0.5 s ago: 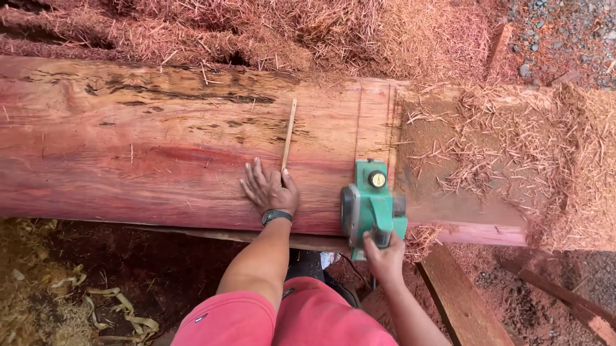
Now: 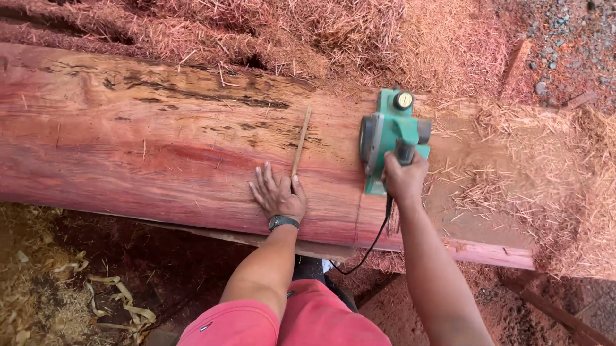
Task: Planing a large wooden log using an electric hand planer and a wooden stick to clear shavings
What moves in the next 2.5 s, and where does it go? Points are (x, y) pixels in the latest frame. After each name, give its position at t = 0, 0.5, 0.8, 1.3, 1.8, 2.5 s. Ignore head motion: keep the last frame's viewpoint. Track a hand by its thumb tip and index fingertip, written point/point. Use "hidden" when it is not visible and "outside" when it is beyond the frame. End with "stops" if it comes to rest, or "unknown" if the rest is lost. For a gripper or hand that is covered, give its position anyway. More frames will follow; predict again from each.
green electric hand planer: (394, 140) (402, 100) (389, 172) (376, 255) (384, 192) (398, 116)
left hand: (295, 176)/(290, 185) (295, 177)/(289, 186) (294, 177)/(289, 186) (294, 178)/(290, 182) (293, 178)/(288, 188) (294, 181)/(281, 174)
right hand: (387, 153)/(388, 160) (395, 110)/(396, 119) (382, 188)/(385, 195) (366, 283)/(369, 285) (377, 209)/(380, 215) (392, 124)/(400, 132)

